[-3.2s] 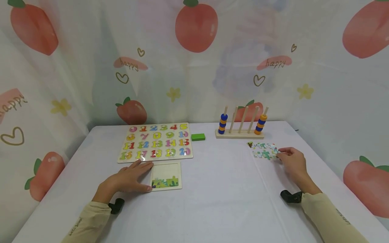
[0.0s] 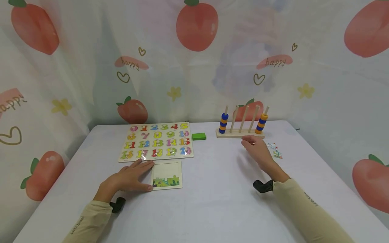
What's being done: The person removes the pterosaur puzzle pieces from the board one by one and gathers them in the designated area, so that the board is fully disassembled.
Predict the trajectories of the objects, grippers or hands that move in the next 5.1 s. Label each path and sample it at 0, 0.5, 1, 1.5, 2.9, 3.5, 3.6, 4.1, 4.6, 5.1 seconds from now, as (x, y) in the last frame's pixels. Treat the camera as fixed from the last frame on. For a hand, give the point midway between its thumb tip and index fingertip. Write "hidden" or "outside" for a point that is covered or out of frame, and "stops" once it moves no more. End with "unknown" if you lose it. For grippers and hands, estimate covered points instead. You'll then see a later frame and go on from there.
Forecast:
green corner jigsaw piece with dark patch: (157, 183) (157, 183) (157, 183) (157, 183) (157, 183) (157, 183) (157, 182) (156, 182) (158, 181) (165, 179)
right hand: (248, 139) (228, 143) (211, 149) (194, 157) (167, 177) (167, 182) (167, 182) (166, 179) (167, 176) (175, 174)

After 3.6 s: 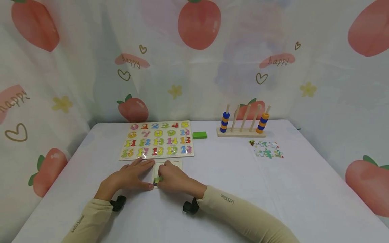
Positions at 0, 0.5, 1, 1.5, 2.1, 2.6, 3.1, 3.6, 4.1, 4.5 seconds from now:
green corner jigsaw piece with dark patch: (157, 181) (156, 181) (158, 180) (165, 178) (177, 174) (186, 172) (197, 170) (210, 167) (221, 163) (227, 163)
right hand: (167, 181) (166, 177) (167, 174) (175, 172) (187, 169) (195, 167) (207, 165) (219, 164) (230, 160) (236, 159)

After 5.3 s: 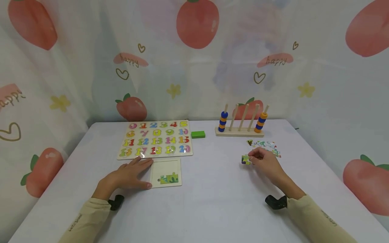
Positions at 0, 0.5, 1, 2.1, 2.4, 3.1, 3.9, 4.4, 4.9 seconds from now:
green corner jigsaw piece with dark patch: (246, 160) (259, 159) stops
right hand: (255, 157) (268, 156) (270, 158) (265, 149) (256, 148) (234, 155) (206, 166) (192, 172) (180, 173)

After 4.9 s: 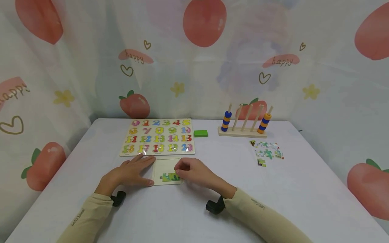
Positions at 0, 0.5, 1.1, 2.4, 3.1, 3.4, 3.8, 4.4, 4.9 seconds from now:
green edge jigsaw piece with side tabs: (167, 178) (167, 178) (167, 177) (166, 177) (169, 174) (176, 172) (186, 167) (199, 166) (209, 164)
right hand: (183, 171) (177, 170) (175, 178) (175, 175) (179, 171) (186, 169) (196, 165) (209, 163) (218, 160)

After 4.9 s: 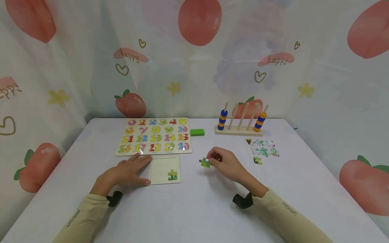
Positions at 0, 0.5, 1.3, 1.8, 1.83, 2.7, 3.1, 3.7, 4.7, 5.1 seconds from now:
green edge jigsaw piece with side tabs: (205, 163) (218, 159) (239, 157) (252, 157) (253, 157) (268, 160) stops
right hand: (215, 159) (228, 155) (248, 153) (262, 152) (263, 152) (278, 156) (278, 157) (278, 151) (252, 143) (234, 145)

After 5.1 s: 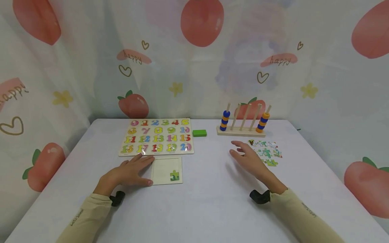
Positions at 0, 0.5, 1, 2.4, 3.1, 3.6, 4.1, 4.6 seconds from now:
green corner jigsaw piece with leaf pattern: (174, 176) (174, 176) (174, 176) (175, 175) (174, 176) (176, 175) (182, 172) (189, 170)
right hand: (237, 146) (218, 152) (203, 159) (182, 174) (181, 171) (183, 168) (189, 165) (196, 163)

